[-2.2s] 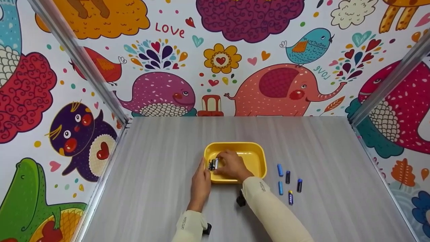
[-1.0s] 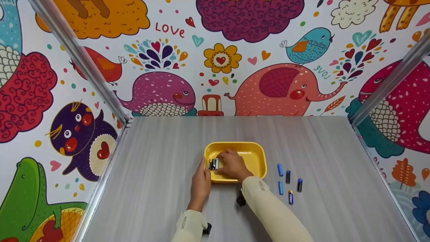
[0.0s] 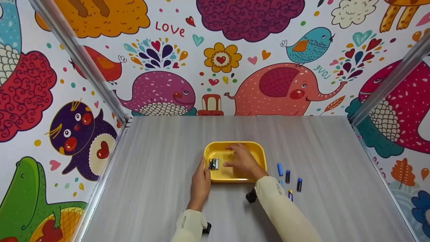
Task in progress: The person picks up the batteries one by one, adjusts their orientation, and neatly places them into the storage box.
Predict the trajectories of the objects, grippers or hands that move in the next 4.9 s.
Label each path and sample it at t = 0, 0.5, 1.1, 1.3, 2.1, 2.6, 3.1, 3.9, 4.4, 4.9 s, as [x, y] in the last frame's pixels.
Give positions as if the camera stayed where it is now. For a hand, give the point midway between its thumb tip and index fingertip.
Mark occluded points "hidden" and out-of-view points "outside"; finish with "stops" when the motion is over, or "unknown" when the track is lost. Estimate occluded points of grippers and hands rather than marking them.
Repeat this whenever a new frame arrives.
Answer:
blue battery with yellow tip: [291, 196] [291, 196] [291, 196] [291, 196] [291, 196] [291, 196] [290, 197] [291, 194] [289, 189] [278, 176]
right hand: [224, 159] [250, 147] [279, 157] [280, 165] [285, 188] [286, 195] [287, 199] [287, 198] [286, 194] [276, 182]

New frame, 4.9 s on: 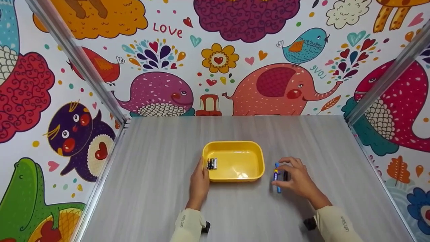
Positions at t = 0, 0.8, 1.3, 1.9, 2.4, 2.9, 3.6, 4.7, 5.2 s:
blue battery with yellow tip: [276, 175] [253, 162] [239, 157] [227, 155] [223, 155] [219, 159] [218, 162] stops
right hand: [274, 181] [251, 166] [238, 160] [226, 158] [221, 158] [218, 162] [217, 166] stops

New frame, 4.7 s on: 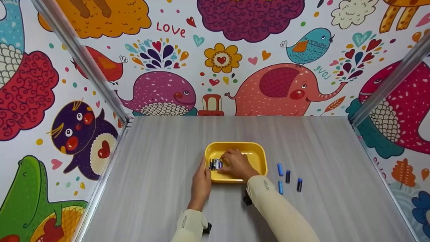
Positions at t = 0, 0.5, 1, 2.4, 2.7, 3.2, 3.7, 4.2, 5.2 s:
black battery with blue tip: [300, 185] [300, 185] [300, 185] [300, 185] [300, 185] [300, 185] [299, 184] [299, 184] [294, 177]
right hand: [218, 168] [218, 168] [220, 164] [287, 163] [292, 174] [295, 185] [296, 189] [296, 190] [290, 182]

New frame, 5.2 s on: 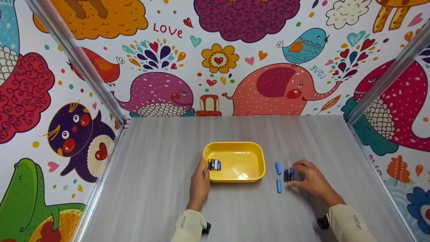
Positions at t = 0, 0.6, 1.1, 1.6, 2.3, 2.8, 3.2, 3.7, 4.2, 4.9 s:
black battery with blue tip: [292, 175] [277, 161] [261, 154] [247, 151] [235, 153] [228, 157] [224, 159] [222, 162] stops
right hand: [288, 180] [272, 166] [257, 159] [243, 156] [232, 158] [225, 161] [221, 165] [219, 167] stops

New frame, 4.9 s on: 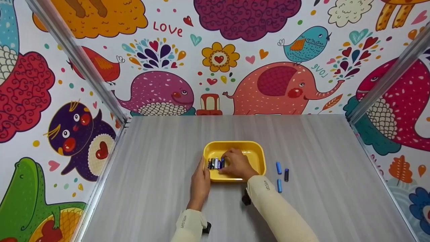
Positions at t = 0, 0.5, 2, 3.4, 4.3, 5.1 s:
right hand: [219, 168] [219, 169] [237, 149] [285, 170] [284, 179] [285, 179]

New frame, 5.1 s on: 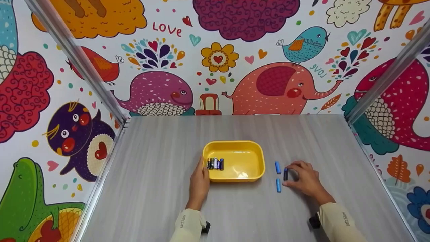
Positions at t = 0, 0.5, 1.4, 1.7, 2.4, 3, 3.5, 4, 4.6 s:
black battery with blue tip: [286, 174] [286, 173] [281, 165] [275, 160] [257, 150] [239, 153] [230, 156] [228, 159] [225, 161]
right hand: [284, 179] [284, 178] [279, 170] [273, 165] [255, 155] [237, 156] [228, 161] [225, 163] [224, 166]

